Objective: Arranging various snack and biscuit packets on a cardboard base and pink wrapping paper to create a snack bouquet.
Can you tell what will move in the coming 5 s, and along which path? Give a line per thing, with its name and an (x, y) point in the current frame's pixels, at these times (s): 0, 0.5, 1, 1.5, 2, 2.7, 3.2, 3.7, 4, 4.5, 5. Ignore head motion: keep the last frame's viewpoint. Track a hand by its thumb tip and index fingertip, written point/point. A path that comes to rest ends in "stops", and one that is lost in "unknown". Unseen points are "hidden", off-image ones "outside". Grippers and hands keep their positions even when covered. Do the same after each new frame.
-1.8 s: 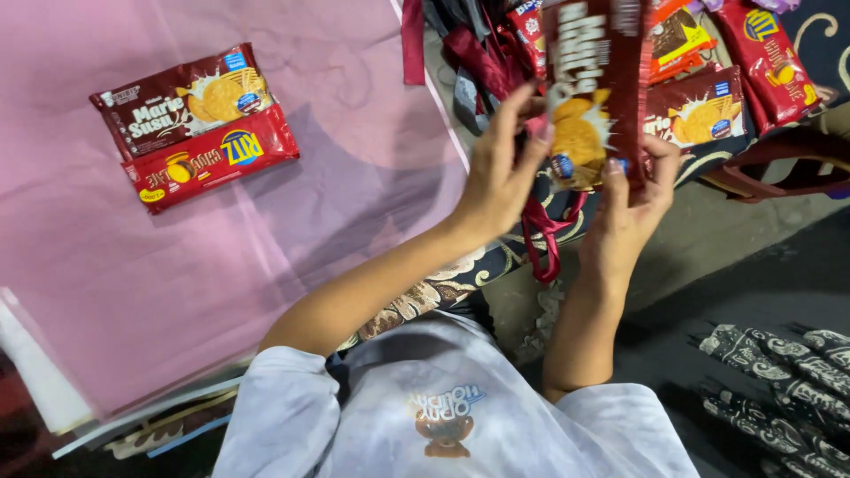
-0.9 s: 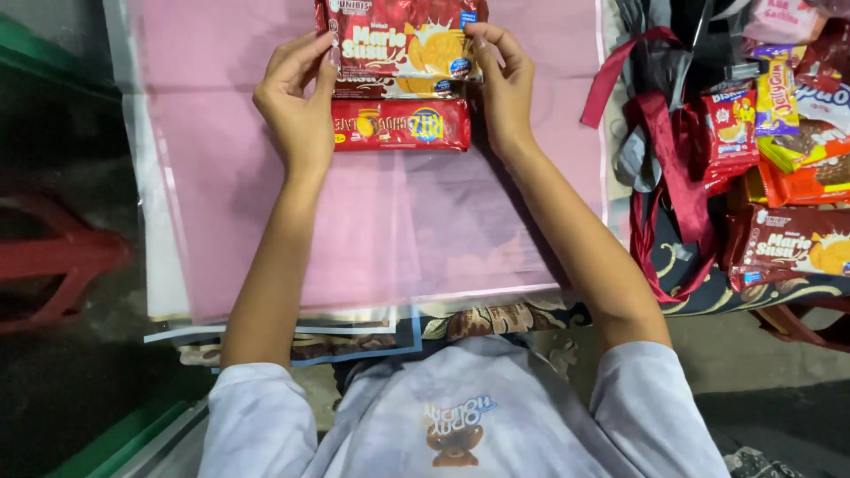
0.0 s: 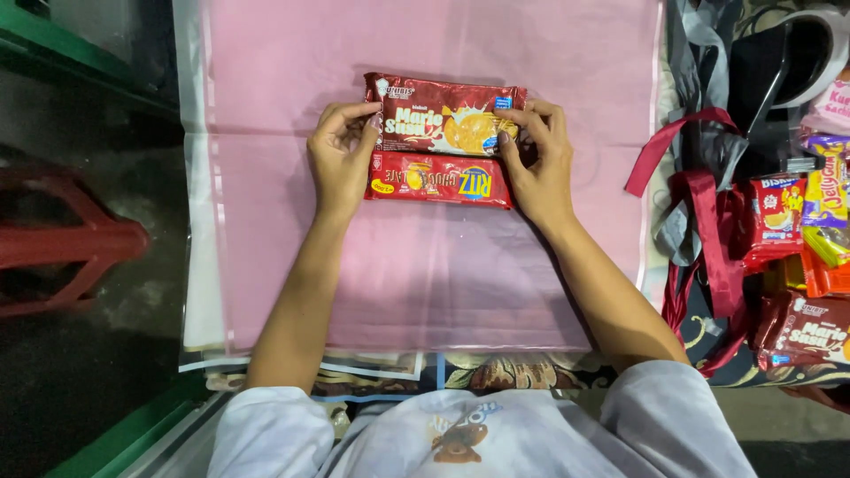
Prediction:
left hand: (377, 123)/(379, 107) (375, 125)/(383, 110) (377, 124)/(386, 109) (377, 126)/(386, 110) (490, 205)/(464, 118) (485, 197)/(461, 116) (444, 212)/(437, 117) (413, 213)/(403, 121) (414, 197)/(409, 131) (414, 192)/(409, 131) (446, 197)/(447, 139)
right hand: (505, 133)/(499, 111) (508, 132)/(501, 112) (482, 145)/(503, 114) (485, 143)/(505, 122) (490, 152)/(497, 110) (471, 168)/(467, 123) (466, 172)/(466, 127) (449, 188)/(449, 167) (447, 190)/(446, 170) (445, 192)/(443, 155) (451, 198)/(453, 138)

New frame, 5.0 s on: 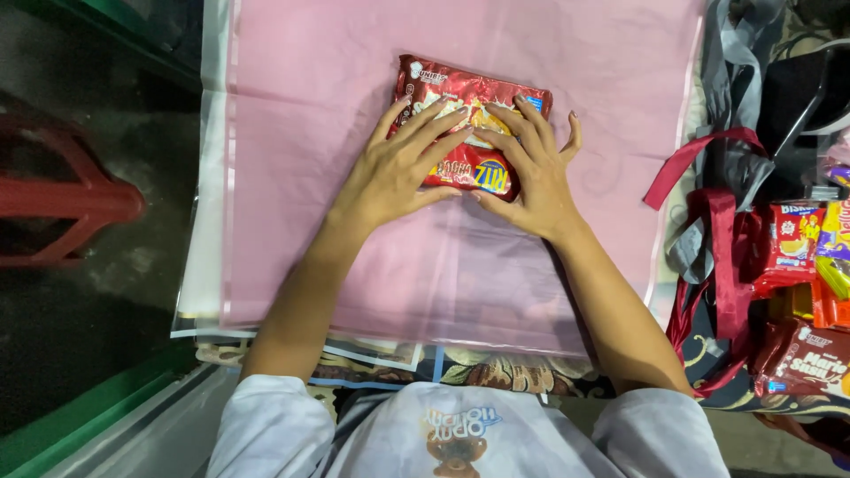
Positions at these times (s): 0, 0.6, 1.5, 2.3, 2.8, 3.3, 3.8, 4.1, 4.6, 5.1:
strip of clear tape: hidden hidden hidden hidden hidden outside outside (838, 175) (776, 177) (708, 179)
left hand: (461, 193)/(470, 133) (493, 173)/(497, 177) (480, 182)/(500, 174) (543, 190)/(579, 156) (773, 221)/(807, 184) (792, 201)/(793, 182) (838, 187)/(788, 227) (824, 209)/(769, 228) (784, 214)/(768, 221) (689, 84)/(659, 96)
right hand: (468, 193)/(477, 133) (489, 70)/(468, 47) (459, 64)/(428, 69) (737, 180)/(727, 161) (841, 163)/(820, 174) (848, 160)/(821, 180) outside/(809, 340) outside/(815, 367) outside/(764, 346) (647, 290)/(616, 264)

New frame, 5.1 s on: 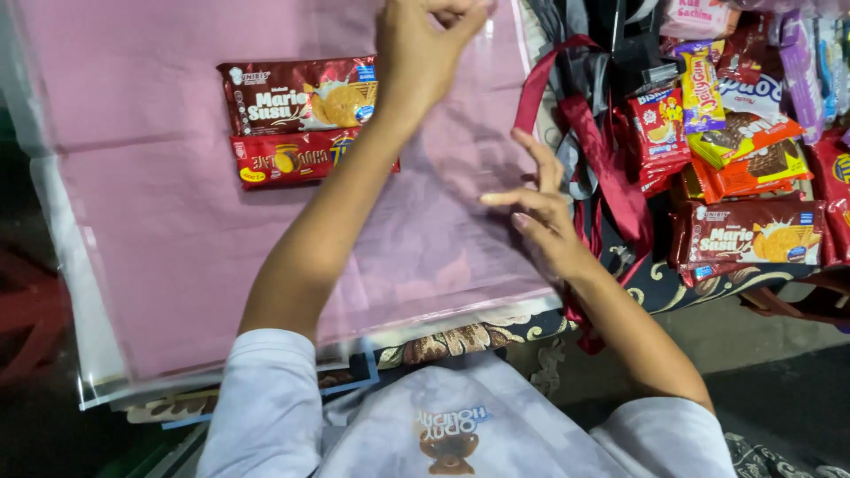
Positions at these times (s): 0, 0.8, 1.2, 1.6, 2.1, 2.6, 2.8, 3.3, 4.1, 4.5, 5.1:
strip of clear tape: (486, 86) (293, 116) (293, 115) (305, 120) (311, 122) (298, 118) (292, 119) (218, 116) (218, 116) hidden hidden
left hand: (487, 4)/(467, 25) (306, 23)/(296, 45) (317, 34)/(303, 41) (317, 41)/(308, 48) (319, 51)/(297, 23) (314, 14)/(297, 56) (297, 11)/(288, 36) (137, 61)/(134, 42) (183, 104)/(104, 63) (213, 125)/(115, 84) (267, 108)/(211, 56)
right hand: (517, 215)/(487, 201) (327, 199)/(359, 146) (328, 200)/(326, 196) (331, 198)/(326, 190) (341, 194)/(329, 186) (337, 202)/(327, 180) (338, 202)/(327, 181) (338, 211)/(327, 180) (339, 215)/(326, 180) (340, 159)/(319, 150) (354, 99)/(368, 45)

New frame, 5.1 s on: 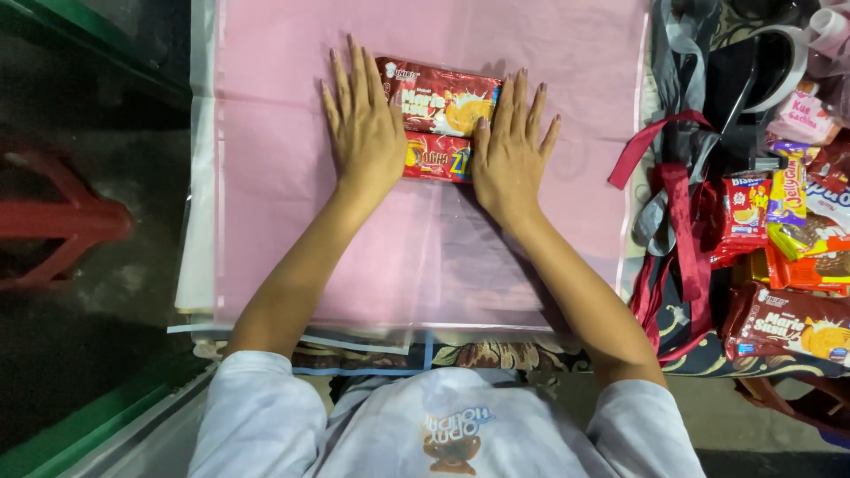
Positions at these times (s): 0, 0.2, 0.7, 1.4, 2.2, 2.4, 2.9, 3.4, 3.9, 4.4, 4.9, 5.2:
left hand: (399, 104)/(372, 49) (426, 112)/(429, 54) (417, 113)/(411, 51) (383, 87)/(391, 57) (407, 206)/(419, 72) (408, 183)/(429, 94) (404, 182)/(422, 104) (428, 183)/(429, 98) (452, 143)/(441, 88) (426, 126)/(442, 80) (427, 127)/(442, 89) (425, 126)/(443, 90)
right hand: (483, 117)/(508, 74) (454, 108)/(472, 61) (475, 108)/(500, 66) (505, 82)/(500, 69) (468, 108)/(469, 67) (463, 112)/(462, 72) (446, 188)/(420, 105) (450, 125)/(459, 70) (472, 106)/(472, 69) (470, 110)/(461, 81) stops

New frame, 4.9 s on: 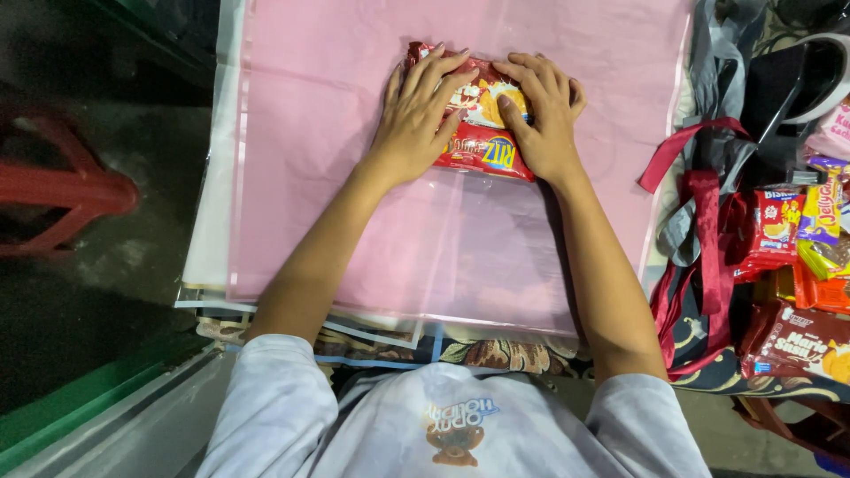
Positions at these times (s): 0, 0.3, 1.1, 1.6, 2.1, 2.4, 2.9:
left hand: (454, 112)/(473, 74) (452, 111)/(474, 75) (433, 101)/(437, 36) (389, 67)/(373, 13) (392, 65)/(392, 14) (384, 59)/(375, 6) (473, 118)/(482, 66)
right hand: (501, 97)/(495, 66) (503, 97)/(496, 67) (492, 101)/(511, 49) (504, 92)/(528, 46) (550, 74)/(572, 38) (569, 65)/(581, 32) (496, 95)/(509, 49)

